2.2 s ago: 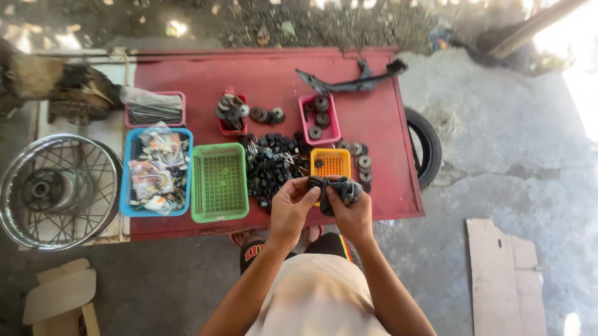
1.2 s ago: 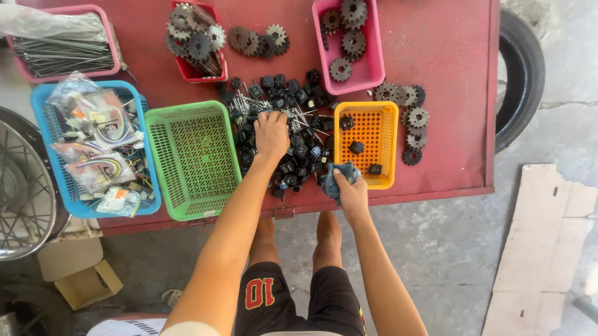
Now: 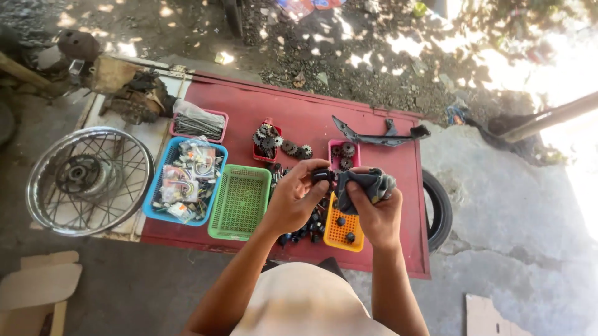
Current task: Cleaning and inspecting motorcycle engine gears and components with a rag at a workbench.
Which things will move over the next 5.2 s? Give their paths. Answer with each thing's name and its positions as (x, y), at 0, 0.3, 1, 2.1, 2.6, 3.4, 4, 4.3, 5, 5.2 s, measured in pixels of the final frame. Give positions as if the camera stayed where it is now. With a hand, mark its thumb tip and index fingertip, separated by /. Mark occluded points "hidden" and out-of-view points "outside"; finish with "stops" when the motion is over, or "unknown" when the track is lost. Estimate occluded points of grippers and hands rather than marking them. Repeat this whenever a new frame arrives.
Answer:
dark blue-gray rag: (363, 188) (365, 192) (338, 178) (372, 203) (355, 197) (338, 195) (370, 199) (379, 197) (340, 194) (336, 194)
small black plastic component: (322, 176) (325, 178) (315, 170) (345, 190) (331, 190) (307, 187) (339, 199) (337, 195) (309, 197) (313, 185)
left hand: (328, 184)/(331, 164) (326, 185)/(323, 169) (314, 178)/(317, 161) (338, 192)/(352, 171) (329, 200)/(337, 170) (319, 198)/(311, 153) (345, 208)/(339, 172) (345, 202)/(344, 177) (316, 209)/(316, 184) (320, 199)/(319, 173)
right hand: (348, 186)/(349, 175) (348, 195)/(349, 180) (328, 172)/(328, 164) (359, 193)/(354, 182) (343, 192)/(342, 177) (318, 186)/(318, 185) (343, 197)/(345, 196) (363, 188)/(361, 185) (326, 178)/(323, 187) (321, 186)/(326, 177)

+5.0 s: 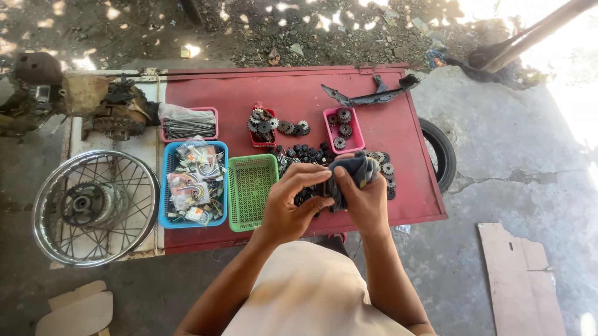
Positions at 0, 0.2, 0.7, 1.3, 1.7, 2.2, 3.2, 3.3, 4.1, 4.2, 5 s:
dark blue-gray rag: (352, 176) (348, 178) (379, 170) (355, 172) (341, 174) (367, 164) (346, 183) (342, 185) (383, 162) (388, 159) (363, 177)
small black plastic component: (324, 188) (325, 174) (355, 183) (331, 167) (313, 163) (337, 166) (316, 175) (311, 178) (336, 176) (337, 174) (314, 167)
left hand: (334, 198)/(329, 173) (336, 186)/(328, 161) (366, 190)/(358, 173) (337, 178)/(331, 158) (311, 171)/(319, 151) (331, 171)/(343, 154) (322, 185)/(325, 171) (320, 189)/(322, 173) (350, 183)/(345, 162) (347, 178)/(344, 163) (331, 180)/(320, 156)
right hand: (335, 164)/(333, 174) (333, 174)/(334, 163) (356, 169)/(356, 169) (341, 165)/(336, 168) (321, 172)/(321, 167) (351, 155)/(348, 154) (332, 171)/(332, 165) (325, 174)/(326, 168) (367, 155)/(365, 156) (372, 155)/(370, 153) (332, 167)/(335, 163)

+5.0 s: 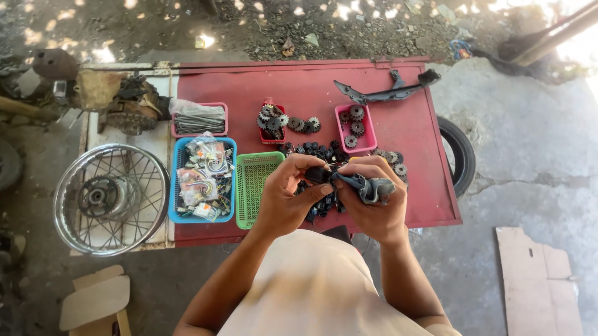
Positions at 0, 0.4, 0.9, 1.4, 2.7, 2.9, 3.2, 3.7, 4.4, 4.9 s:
dark blue-gray rag: (366, 188) (368, 191) (386, 185) (379, 189) (370, 185) (374, 182) (359, 186) (343, 197) (392, 192) (376, 191)
small black plastic component: (318, 175) (322, 179) (341, 183) (334, 186) (341, 175) (345, 179) (331, 191) (314, 196) (377, 199) (357, 198)
left hand: (335, 188)/(325, 164) (338, 188)/(328, 164) (357, 190)/(345, 165) (352, 193)/(342, 168) (332, 179)/(341, 163) (341, 186)/(346, 168) (343, 197)/(336, 176) (327, 203)/(325, 185) (384, 206)/(386, 184) (361, 207)/(366, 183)
right hand: (336, 176)/(339, 173) (338, 177)/(339, 176) (356, 179)/(358, 178) (351, 183)/(353, 184) (350, 188)/(349, 163) (361, 176)/(353, 168) (342, 185)/(338, 173) (322, 190)/(322, 198) (388, 179)/(380, 203) (369, 188)/(362, 183)

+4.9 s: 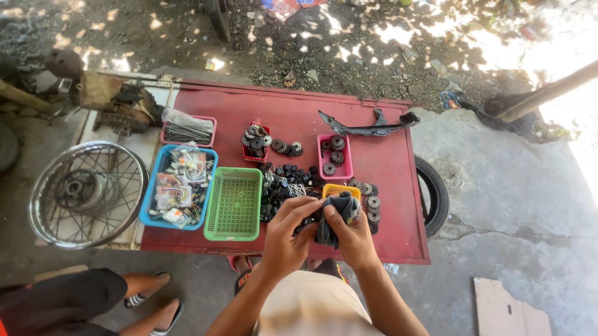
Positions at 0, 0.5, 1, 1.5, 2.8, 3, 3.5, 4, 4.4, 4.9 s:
dark blue-gray rag: (337, 215) (296, 215) (287, 220) (321, 220) (283, 204) (288, 200) (315, 197) (323, 205) (310, 189) (288, 203)
small black plastic component: (313, 217) (266, 205) (260, 213) (300, 212) (257, 196) (258, 195) (278, 188) (290, 204) (275, 189) (263, 189)
left hand: (317, 226)/(321, 202) (271, 218)/(275, 194) (274, 222)/(274, 198) (306, 219)/(310, 198) (270, 206)/(267, 182) (268, 206)/(264, 182) (284, 196)/(277, 170) (293, 208)/(289, 186) (274, 202)/(275, 176) (264, 198)/(272, 175)
right hand: (330, 211)/(325, 206) (280, 212)/(288, 201) (276, 210)/(274, 218) (303, 213)/(308, 232) (264, 193)/(266, 188) (270, 193)/(271, 189) (291, 195)/(295, 204) (301, 212)/(304, 211) (289, 179)/(289, 174) (280, 194)/(274, 182)

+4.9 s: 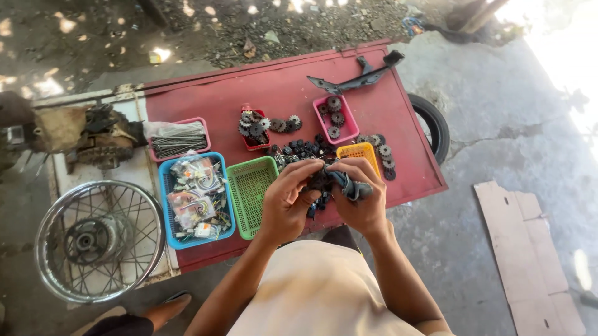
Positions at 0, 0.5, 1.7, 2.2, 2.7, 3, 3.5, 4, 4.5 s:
dark blue-gray rag: (348, 186) (363, 184) (371, 167) (354, 198) (382, 187) (399, 187) (388, 187) (349, 194) (361, 204)
small black plastic component: (319, 180) (328, 176) (315, 176) (312, 173) (324, 169) (341, 181) (332, 186) (308, 185) (322, 186)
left hand: (322, 189)/(322, 163) (337, 184)/(337, 159) (322, 187)/(321, 165) (303, 177)/(312, 156) (328, 180)/(330, 157) (351, 191)/(353, 169) (338, 196)/(340, 175) (302, 192)/(310, 175) (317, 191)/(327, 175)
right hand: (333, 179)/(327, 170) (348, 175)/(340, 171) (362, 159)/(355, 157) (332, 187)/(332, 182) (352, 183)/(349, 179) (370, 191)/(369, 186) (356, 195)/(359, 191) (316, 194)/(321, 195) (328, 201)/(335, 201)

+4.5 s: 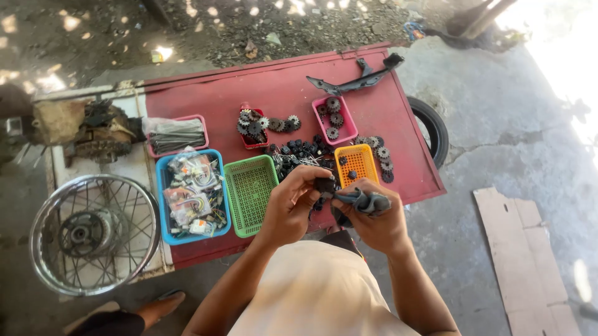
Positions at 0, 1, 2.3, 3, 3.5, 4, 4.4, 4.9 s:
dark blue-gray rag: (363, 203) (382, 199) (360, 208) (355, 204) (334, 206) (347, 180) (360, 180) (349, 192)
small black plastic component: (324, 186) (354, 191) (332, 186) (345, 187) (345, 166) (345, 166) (345, 166) hidden
small black plastic component: hidden hidden hidden hidden hidden (318, 174) (336, 175) (321, 188)
left hand: (320, 190)/(330, 175) (358, 203)/(344, 176) (334, 196)/(330, 174) (343, 196)/(338, 190) (306, 199)/(301, 190) (311, 174)/(316, 168) (340, 183)/(336, 167) (324, 191)/(329, 182)
right hand: (331, 200)/(337, 200) (362, 201)/(353, 181) (344, 209)/(339, 190) (350, 198)/(350, 201) (330, 200)/(329, 205) (339, 174)/(336, 170) (340, 182)/(339, 169) (330, 194)/(328, 181)

